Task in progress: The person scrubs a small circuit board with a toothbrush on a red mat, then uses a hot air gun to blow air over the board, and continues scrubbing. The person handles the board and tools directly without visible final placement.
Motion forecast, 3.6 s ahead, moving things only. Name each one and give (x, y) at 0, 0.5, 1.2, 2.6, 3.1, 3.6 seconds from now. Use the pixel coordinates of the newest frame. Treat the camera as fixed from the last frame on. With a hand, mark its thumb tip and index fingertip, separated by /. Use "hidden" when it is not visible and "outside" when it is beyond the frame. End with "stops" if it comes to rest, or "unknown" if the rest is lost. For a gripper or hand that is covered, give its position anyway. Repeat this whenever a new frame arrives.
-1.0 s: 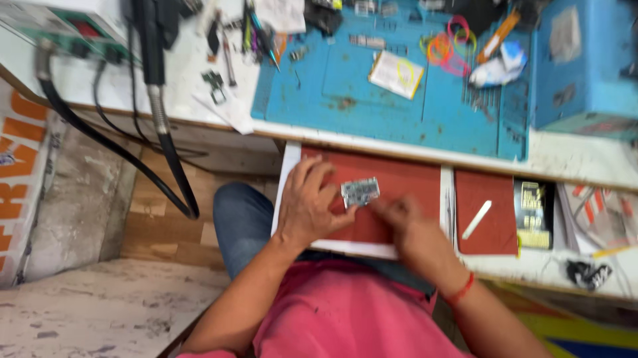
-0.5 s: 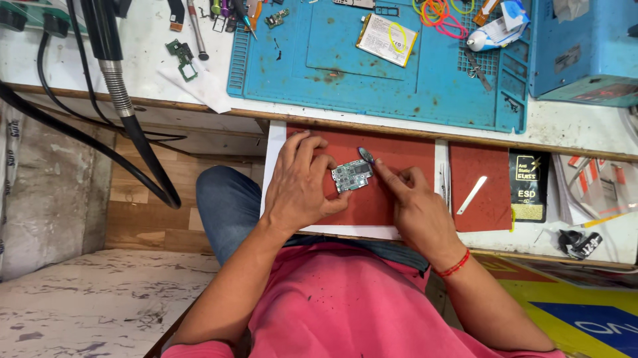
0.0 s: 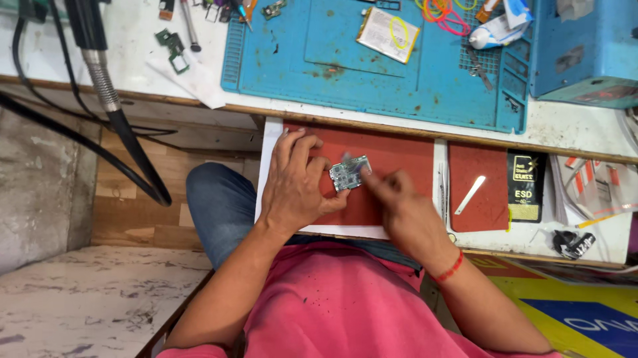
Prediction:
toothbrush: (360, 169) (353, 184) (355, 188) (365, 159) (363, 180) (358, 170)
right hand: (393, 202)/(367, 171) (386, 211)/(354, 181) (387, 212)/(353, 182) (397, 195)/(374, 166) (400, 210)/(364, 178) (391, 208)/(363, 173)

